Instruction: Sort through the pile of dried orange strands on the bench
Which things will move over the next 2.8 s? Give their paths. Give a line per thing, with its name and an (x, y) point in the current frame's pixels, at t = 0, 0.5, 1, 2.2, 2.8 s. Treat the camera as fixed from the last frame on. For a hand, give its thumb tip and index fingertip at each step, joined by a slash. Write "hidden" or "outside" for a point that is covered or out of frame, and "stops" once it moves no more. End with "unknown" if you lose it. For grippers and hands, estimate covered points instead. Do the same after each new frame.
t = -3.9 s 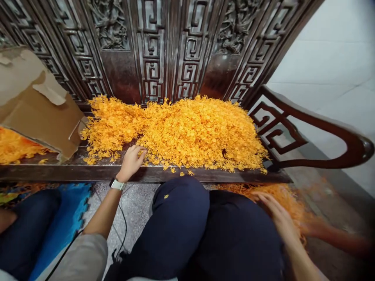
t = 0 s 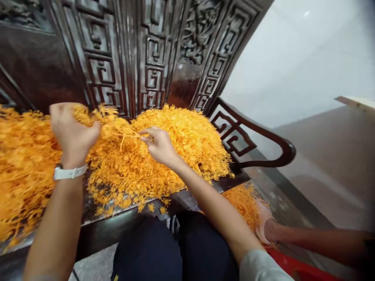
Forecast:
orange branching sprig: (114, 129) (159, 128) (179, 123) (139, 112) (129, 109)
right hand: (144, 138)/(140, 138) (168, 125)/(168, 126) (181, 119)/(183, 121) (172, 122)/(169, 119) (166, 145)/(154, 142)

